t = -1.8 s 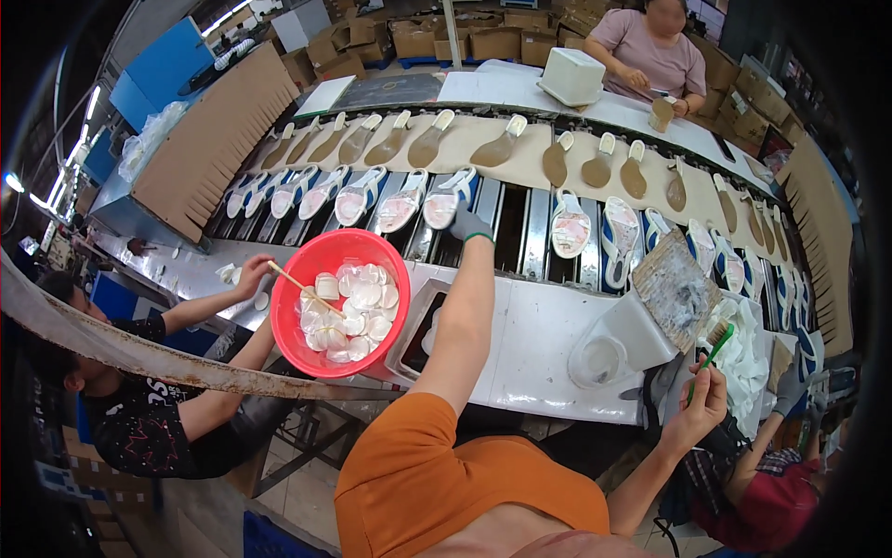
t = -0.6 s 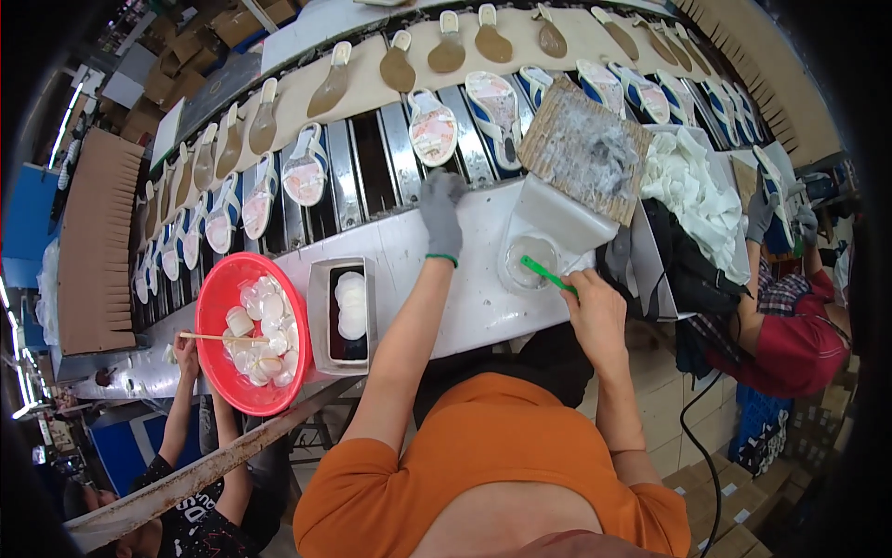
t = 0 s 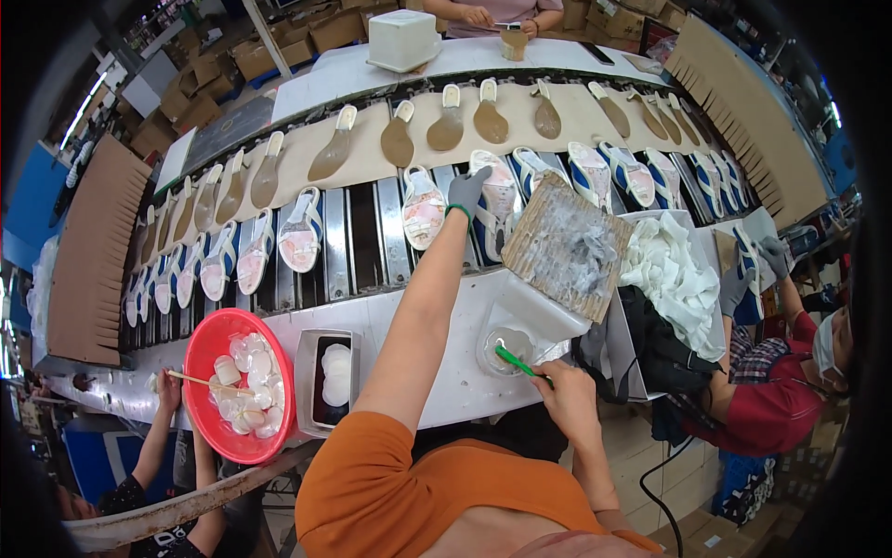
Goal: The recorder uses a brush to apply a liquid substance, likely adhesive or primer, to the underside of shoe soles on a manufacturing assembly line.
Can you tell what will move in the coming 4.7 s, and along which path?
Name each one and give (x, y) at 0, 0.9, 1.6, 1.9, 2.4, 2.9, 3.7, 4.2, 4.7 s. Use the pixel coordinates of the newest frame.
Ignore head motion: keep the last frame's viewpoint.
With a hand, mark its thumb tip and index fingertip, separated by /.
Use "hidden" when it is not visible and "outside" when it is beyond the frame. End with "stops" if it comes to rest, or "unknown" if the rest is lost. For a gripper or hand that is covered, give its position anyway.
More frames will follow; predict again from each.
green-handled brush: (517, 363) (441, 264) (431, 232) (414, 245) (437, 276) (526, 364) (441, 416) (449, 403) (459, 384)
blue and white wedge sandal: (492, 202) (370, 354) (374, 349) (368, 372) (393, 403) (397, 407) (407, 410) stops
left hand: (490, 170)/(475, 176) (339, 327)/(332, 304) (411, 362)/(358, 327) (433, 372)/(355, 356) (441, 403)/(402, 339) (404, 418)/(394, 365) (400, 416)/(434, 385) (403, 408)/(436, 381) (407, 402)/(439, 381)
right hand: (536, 380)/(538, 373) (463, 295)/(458, 281) (453, 244)/(447, 233) (432, 256)/(427, 246) (473, 311)/(462, 293) (543, 380)/(545, 368) (457, 423)/(455, 413) (466, 410)/(466, 402) (473, 389)/(477, 383)

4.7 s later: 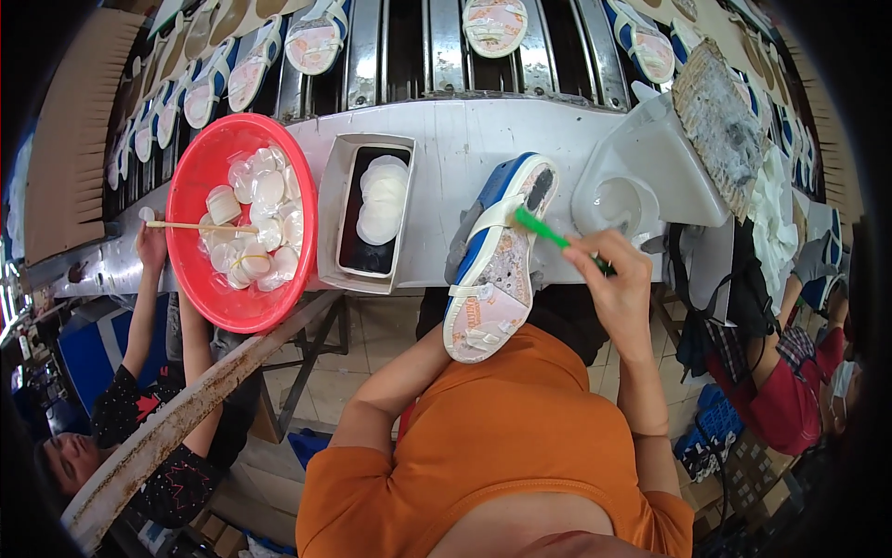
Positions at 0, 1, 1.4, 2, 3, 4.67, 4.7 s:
green-handled brush: (552, 236) (539, 256) (520, 291) (550, 242) (511, 277) (619, 229) (619, 228)
blue and white wedge sandal: (499, 258) (495, 256) (496, 255) (501, 254) (493, 238) (485, 209) (485, 209)
left hand: (467, 246)/(510, 225) (462, 244)/(507, 224) (466, 245)/(511, 225) (469, 247)/(512, 224) (489, 239)/(499, 203) (444, 187)/(473, 164) (445, 187)/(475, 164)
right hand: (571, 247)/(576, 240) (557, 273)/(557, 264) (546, 306)/(551, 292) (564, 273)/(567, 260) (538, 314)/(544, 295) (631, 250)/(637, 246) (633, 251)/(638, 247)

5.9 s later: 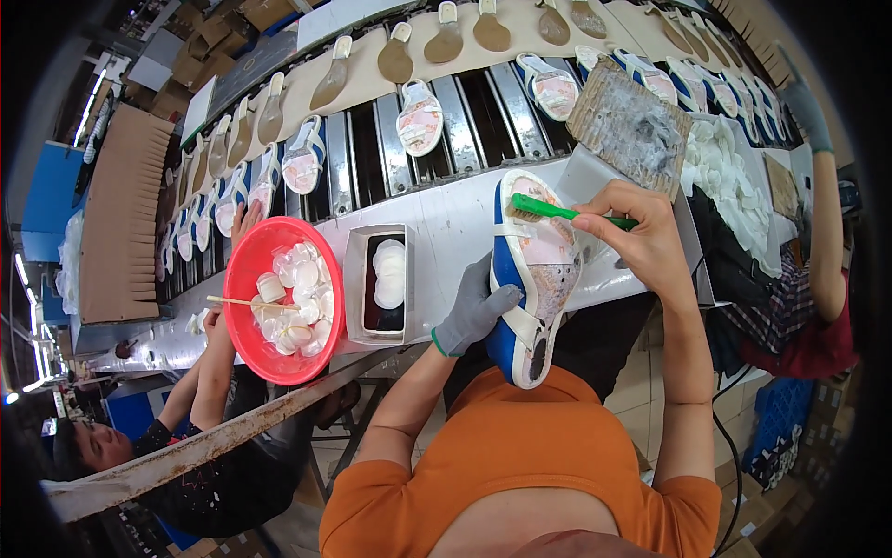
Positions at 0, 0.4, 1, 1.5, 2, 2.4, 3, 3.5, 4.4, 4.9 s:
green-handled brush: (560, 212) (565, 245) (556, 277) (554, 303) (553, 304) (545, 322) (506, 326) (522, 264) (536, 207) (581, 127)
blue and white wedge sandal: (535, 273) (532, 274) (514, 262) (505, 252) (504, 244) (515, 258) (538, 314) (527, 290) (491, 256) (484, 258)
left hand: (514, 288)/(522, 252) (508, 278)/(521, 247) (483, 250)/(507, 233) (473, 237)/(495, 224) (475, 222)/(499, 215) (494, 220)/(517, 228) (523, 263)/(545, 260) (509, 242)/(539, 241) (456, 283)/(469, 223) (451, 268)/(462, 216)
right hand: (578, 226)/(585, 221) (586, 249)/(592, 237) (583, 280)/(596, 264) (579, 304)/(586, 292) (576, 305)/(583, 291) (569, 321)/(581, 301) (527, 313)/(529, 291) (554, 259)/(563, 241) (566, 205)/(574, 201) (599, 155)/(613, 147)

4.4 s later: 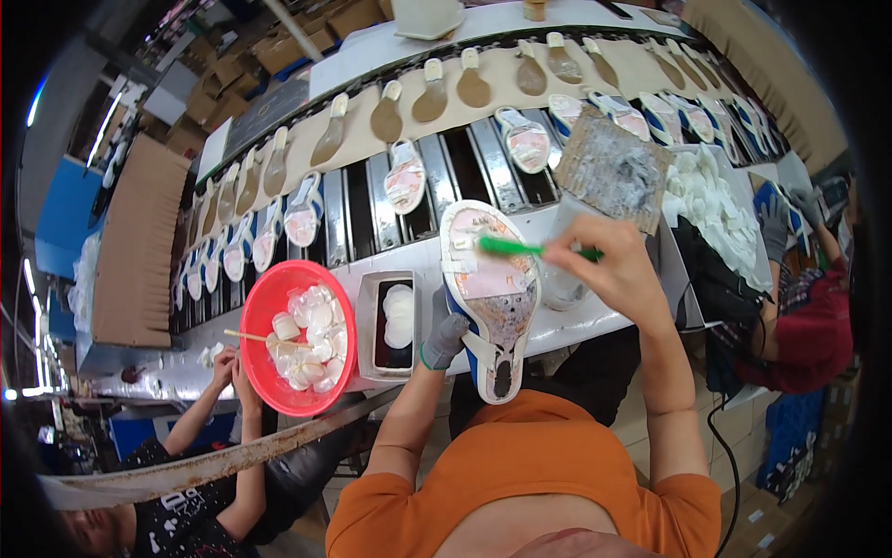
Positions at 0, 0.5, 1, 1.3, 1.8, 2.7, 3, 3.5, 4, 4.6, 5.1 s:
green-handled brush: (527, 250) (564, 176) (676, 163) (716, 164) (660, 182) (611, 281) (572, 255) (568, 223) (531, 372) (539, 295) (556, 280)
blue and white wedge sandal: (491, 296) (485, 298) (488, 290) (492, 290) (491, 276) (498, 285) (514, 284) (522, 291) (495, 285) (502, 291) (513, 291)
white fabric strip: hidden hidden hidden hidden (609, 254) (567, 374) (532, 332) (538, 323) (512, 324) (510, 333) (516, 323)
left hand: (460, 321)/(471, 267) (456, 308)/(464, 261) (486, 277)/(476, 264) (478, 269)/(451, 240) (592, 298)/(584, 247) (487, 265)/(487, 260) (483, 271)/(499, 253) (490, 279)/(508, 259) (461, 269)/(483, 257) (469, 277)/(489, 259) (481, 274)/(502, 260)
right hand: (553, 246)/(561, 242) (581, 199)/(594, 191) (665, 193)/(677, 187) (687, 185)/(691, 173) (615, 233)/(621, 227) (568, 344)/(572, 331) (539, 304)/(547, 297) (553, 264)/(567, 233) (558, 359)/(558, 348) (563, 301)/(559, 288) (584, 272)/(581, 259)

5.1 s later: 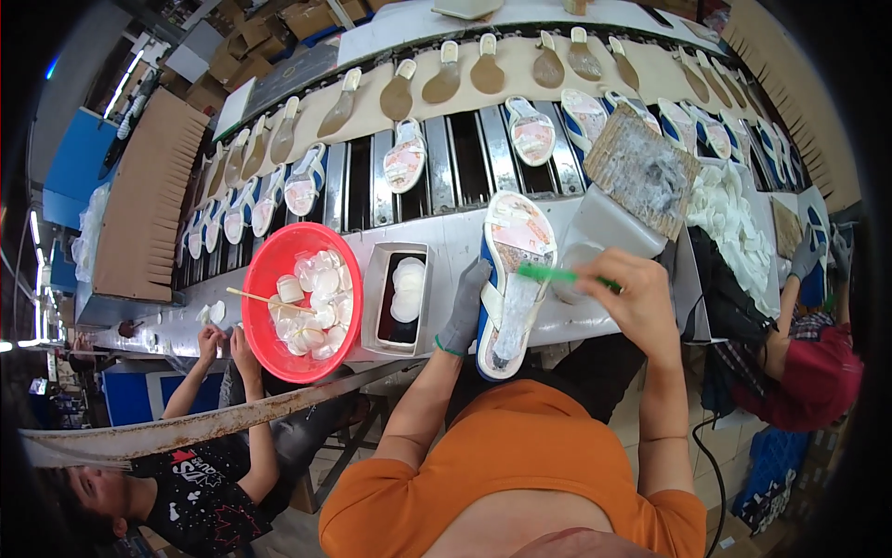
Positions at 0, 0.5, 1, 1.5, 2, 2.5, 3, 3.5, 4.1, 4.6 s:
green-handled brush: (560, 275) (642, 224) (662, 244) (629, 267) (652, 275) (644, 281) (611, 283) (592, 283) (549, 229) (474, 150)
blue and white wedge sandal: (514, 282) (443, 166) (447, 134) stops
blue and white wedge sandal: (584, 119) (584, 119) (584, 119) (584, 119) (584, 119) (578, 132) (584, 123) (496, 156) (471, 288) (460, 290)
left hand: (484, 261)/(507, 249) (446, 161)/(424, 154) (486, 154)/(487, 151) (514, 205)/(526, 195) (550, 169)/(555, 163) (577, 110)/(543, 113) (579, 107)/(563, 100) (460, 148)/(436, 127) (479, 313)/(441, 283) (479, 313)/(446, 281)
right hand: (590, 270)/(589, 256) (649, 254)/(652, 240) (663, 273)/(666, 260) (637, 295)/(639, 278) (656, 297)/(658, 278) (646, 302)/(649, 284) (626, 307)/(625, 288) (611, 305)/(615, 298) (555, 243)/(551, 239) (485, 161)/(490, 161)

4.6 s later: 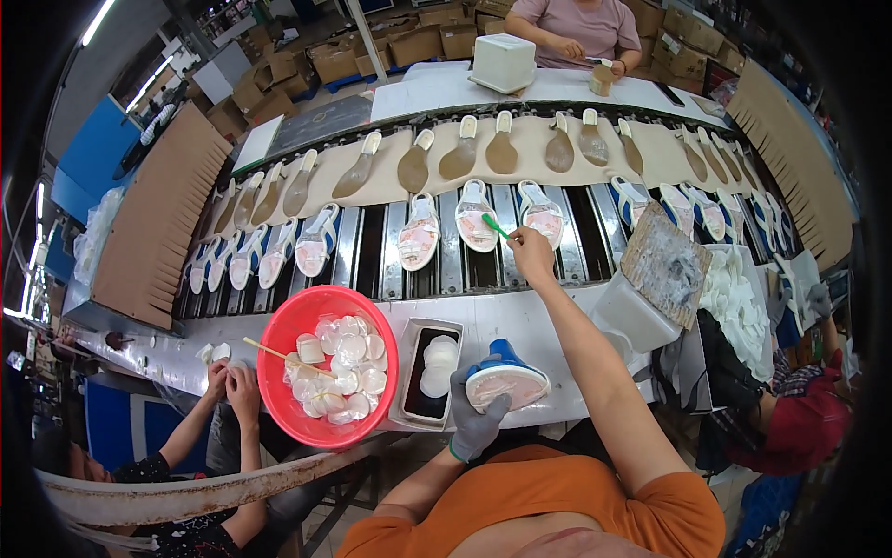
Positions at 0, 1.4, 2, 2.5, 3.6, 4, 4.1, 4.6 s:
green-handled brush: (499, 230) (542, 244) (538, 250) (625, 372) (607, 323) (613, 363) (614, 351) (615, 376)
blue and white wedge sandal: (505, 381) (508, 376) (483, 340) (496, 341) hidden hidden hidden hidden
left hand: (507, 397)/(476, 366) (508, 392)/(479, 361) (482, 356)/(441, 326) (522, 362)/(507, 340) unknown
right hand: (509, 242)/(512, 243) (557, 256)/(559, 254) (553, 282)/(553, 274) (634, 385)/(639, 381) (624, 347)/(623, 331) (623, 377)/(624, 364) (627, 370)/(628, 359) (629, 381)/(634, 369)

